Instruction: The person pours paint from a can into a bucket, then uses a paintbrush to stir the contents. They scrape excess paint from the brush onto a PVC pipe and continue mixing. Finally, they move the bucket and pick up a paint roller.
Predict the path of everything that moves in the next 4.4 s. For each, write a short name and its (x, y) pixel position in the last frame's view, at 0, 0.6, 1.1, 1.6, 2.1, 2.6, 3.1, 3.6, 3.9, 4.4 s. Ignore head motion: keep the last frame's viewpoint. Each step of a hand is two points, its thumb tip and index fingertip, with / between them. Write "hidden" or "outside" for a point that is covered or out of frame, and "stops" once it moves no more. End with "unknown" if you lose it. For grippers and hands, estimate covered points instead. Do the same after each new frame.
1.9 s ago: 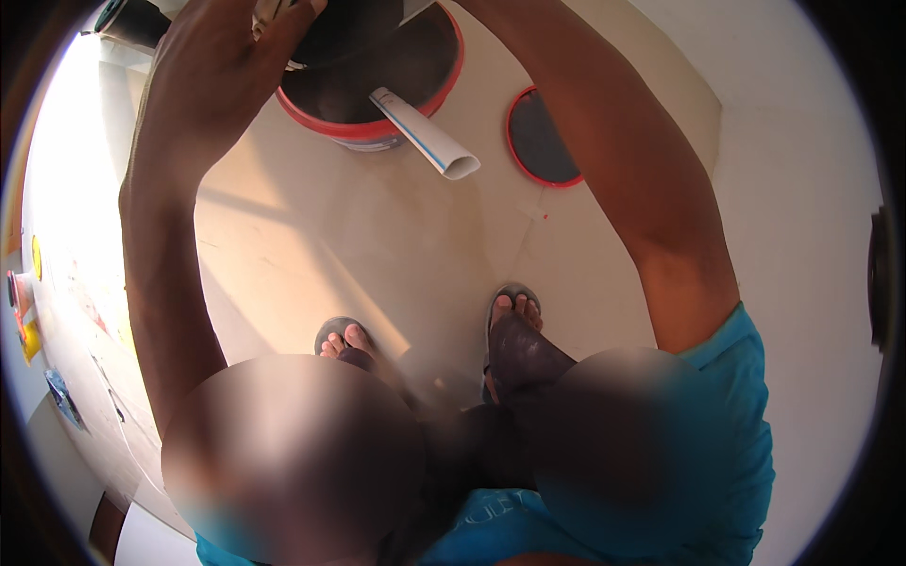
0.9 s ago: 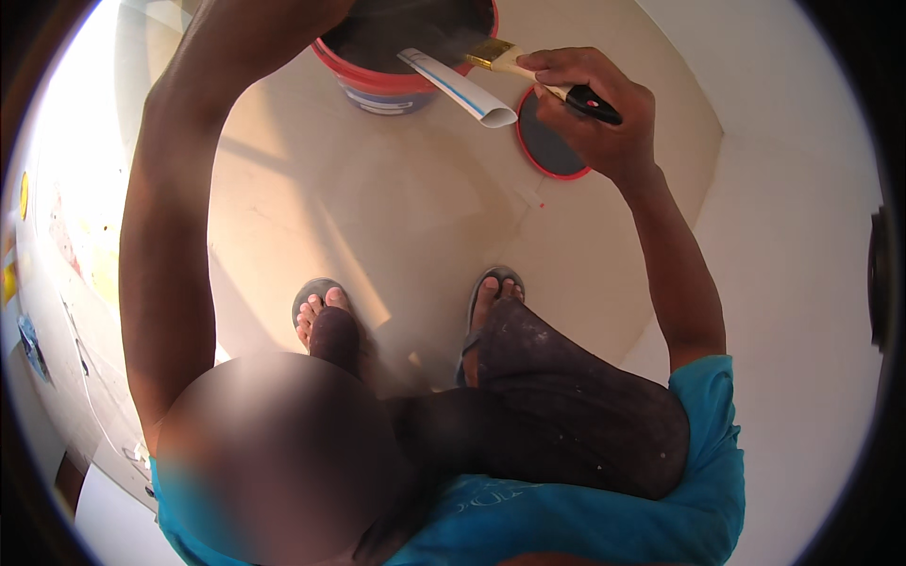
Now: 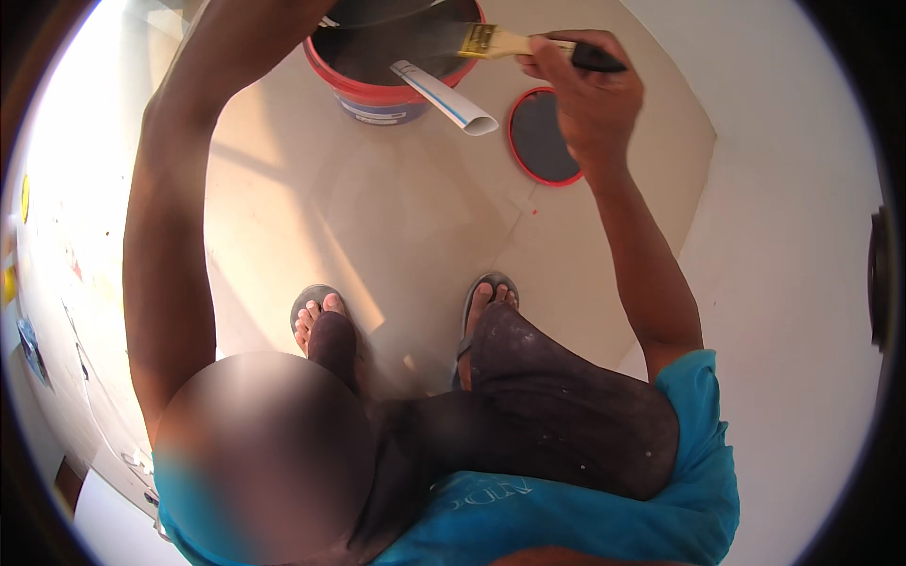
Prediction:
white paint can: (379, 10) (370, 10) outside outside (370, 8) outside outside outside outside outside
wooden-handled paintbrush: (510, 44) (526, 71) outside outside (437, 7) (514, 15) (509, 73) (530, 82) (540, 65) outside
right hand: (535, 48)/(546, 41) (544, 70)/(564, 79) (560, 13)/outside outside outside (547, 21)/(548, 13) (536, 99)/(536, 87) (559, 110)/(561, 99) (570, 79)/(576, 65) outside

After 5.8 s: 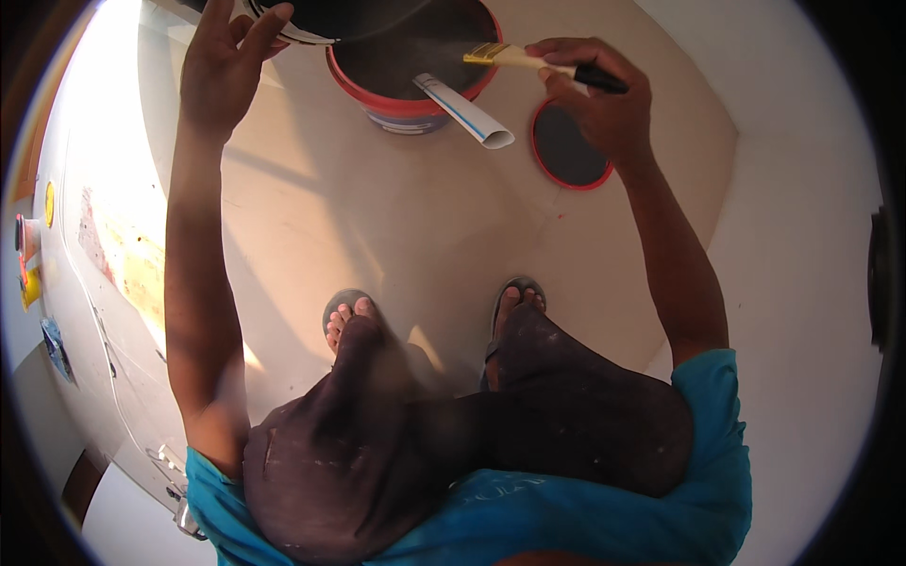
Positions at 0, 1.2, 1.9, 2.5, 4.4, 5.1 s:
white paint can: (340, 17) (352, 19) outside outside (301, 7) outside
wooden-handled paintbrush: (521, 58) (542, 60) outside hidden hidden hidden
left hand: outside outside (277, 32)/outside (276, 34)/outside (286, 20)/outside (291, 25)/outside
right hand: (545, 72)/(548, 58) (582, 55)/(586, 55) outside outside (367, 3)/outside outside

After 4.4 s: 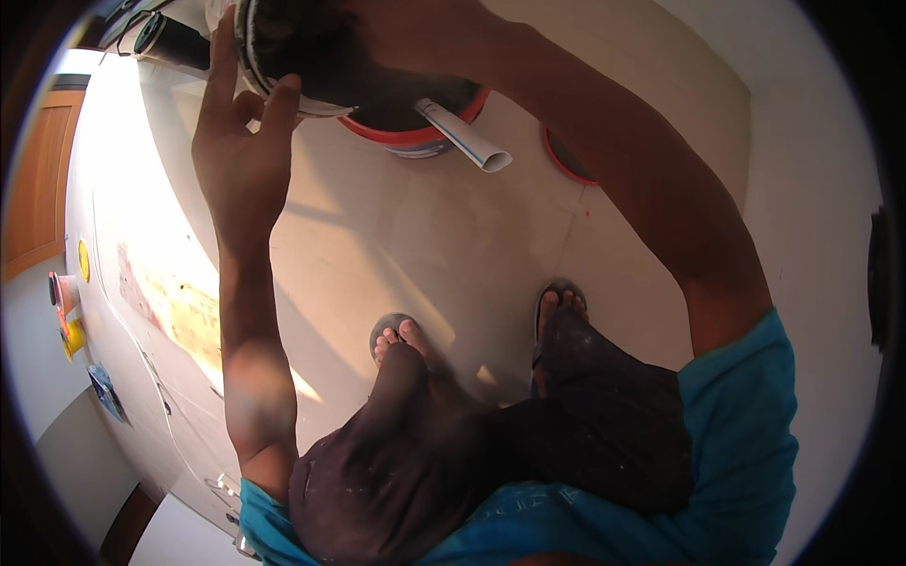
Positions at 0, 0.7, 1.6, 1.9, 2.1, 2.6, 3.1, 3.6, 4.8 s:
white paint can: (304, 54) (323, 40) (311, 38) (315, 59) (319, 62) (331, 64) (321, 60) (324, 60) (353, 43)
wooden-handled paintbrush: hidden hidden (528, 69) (538, 90) (547, 97) (577, 109) (537, 86) (564, 101) hidden
left hand: (293, 69)/(237, 14) (299, 72)/(238, 4) (259, 63)/(220, 44) (260, 53)/(197, 36) (257, 56)/(196, 35) (258, 58)/(192, 34) (256, 58)/(193, 35) (259, 51)/(195, 34) (324, 69)/(264, 14)
right hand: (368, 36)/(358, 28) (318, 4)/outside (570, 100)/(548, 75) (579, 116)/(550, 103) (592, 124)/(564, 111) (616, 130)/(598, 112) (551, 96)/(559, 89) (584, 107)/(591, 103) outside

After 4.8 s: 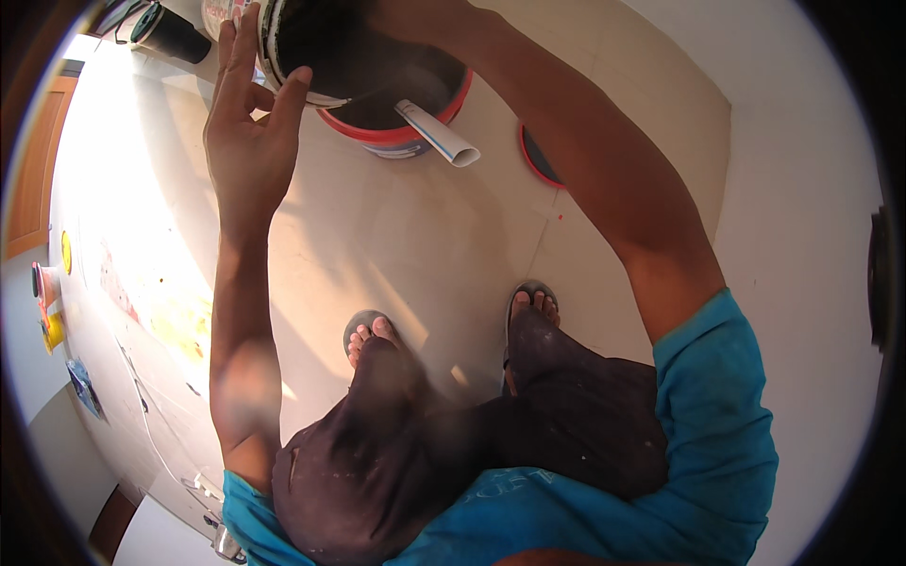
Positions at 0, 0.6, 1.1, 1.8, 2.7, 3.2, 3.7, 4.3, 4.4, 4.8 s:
white paint can: (326, 50) (347, 61) (303, 61) (319, 59) (328, 64) (302, 46) (293, 42) (255, 61) (255, 64) (258, 69)
wooden-handled paintbrush: hidden (439, 44) (496, 94) (516, 67) hidden hidden (304, 26) (474, 98) (486, 100) (512, 114)
left hand: (297, 74)/(244, 19) (298, 89)/(251, 14) (255, 58)/(210, 28) (264, 41)/(208, 15) (298, 69)/(258, 16) (283, 68)/(233, 20) (257, 79)/(203, 49) (217, 90)/(188, 65) stops
right hand: outside (467, 36)/(455, 20) (523, 116)/(507, 97) (545, 73)/(545, 66) (357, 2)/outside outside outside (504, 111)/(491, 93) (511, 120)/(499, 99) (535, 135)/(527, 117)

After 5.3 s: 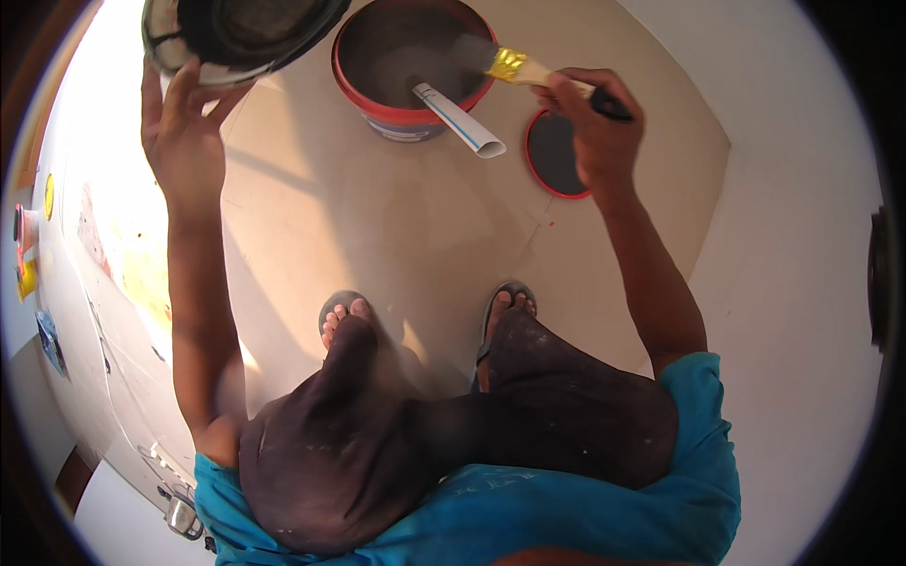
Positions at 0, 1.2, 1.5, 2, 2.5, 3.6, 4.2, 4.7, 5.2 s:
white paint can: (243, 31) (266, 184) (239, 201) (238, 225) (242, 229) (257, 228) (271, 229) (271, 227) (260, 229)
wooden-handled paintbrush: (535, 74) (618, 37) (247, 195) (229, 181) hidden hidden hidden hidden (267, 204)
left hand: (196, 76)/(187, 51) (221, 237)/(197, 208) (225, 259)/(182, 235) (231, 274)/(184, 260) (212, 274)/(173, 240) (224, 248)/(193, 201) (244, 242)/(212, 189) (248, 239)/(215, 186) (229, 245)/(197, 199)
right hand: (553, 82)/(556, 79) (717, 115)/(700, 43) (273, 206)/(264, 180) (237, 175)/(238, 176) (219, 220)/(213, 208) (282, 203)/(284, 203) (291, 175)/(295, 180) (298, 183)/(303, 184) (270, 222)/(280, 226)

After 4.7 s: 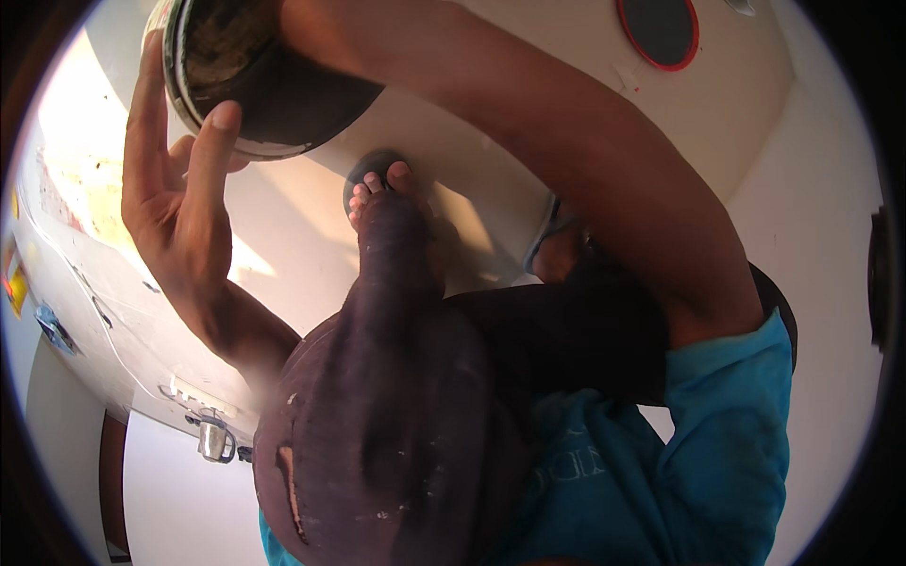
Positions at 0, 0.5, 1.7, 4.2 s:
white paint can: (262, 74) (245, 82) (276, 85) (181, 66)
wooden-handled paintbrush: hidden (251, 42) (304, 36) hidden
left hand: (220, 102)/(158, 42) (190, 124)/(133, 76) (217, 86)/(175, 34) (112, 150)/(118, 118)
right hand: (301, 13)/(308, 16) (260, 66)/(276, 72) (334, 1)/(347, 3) unknown

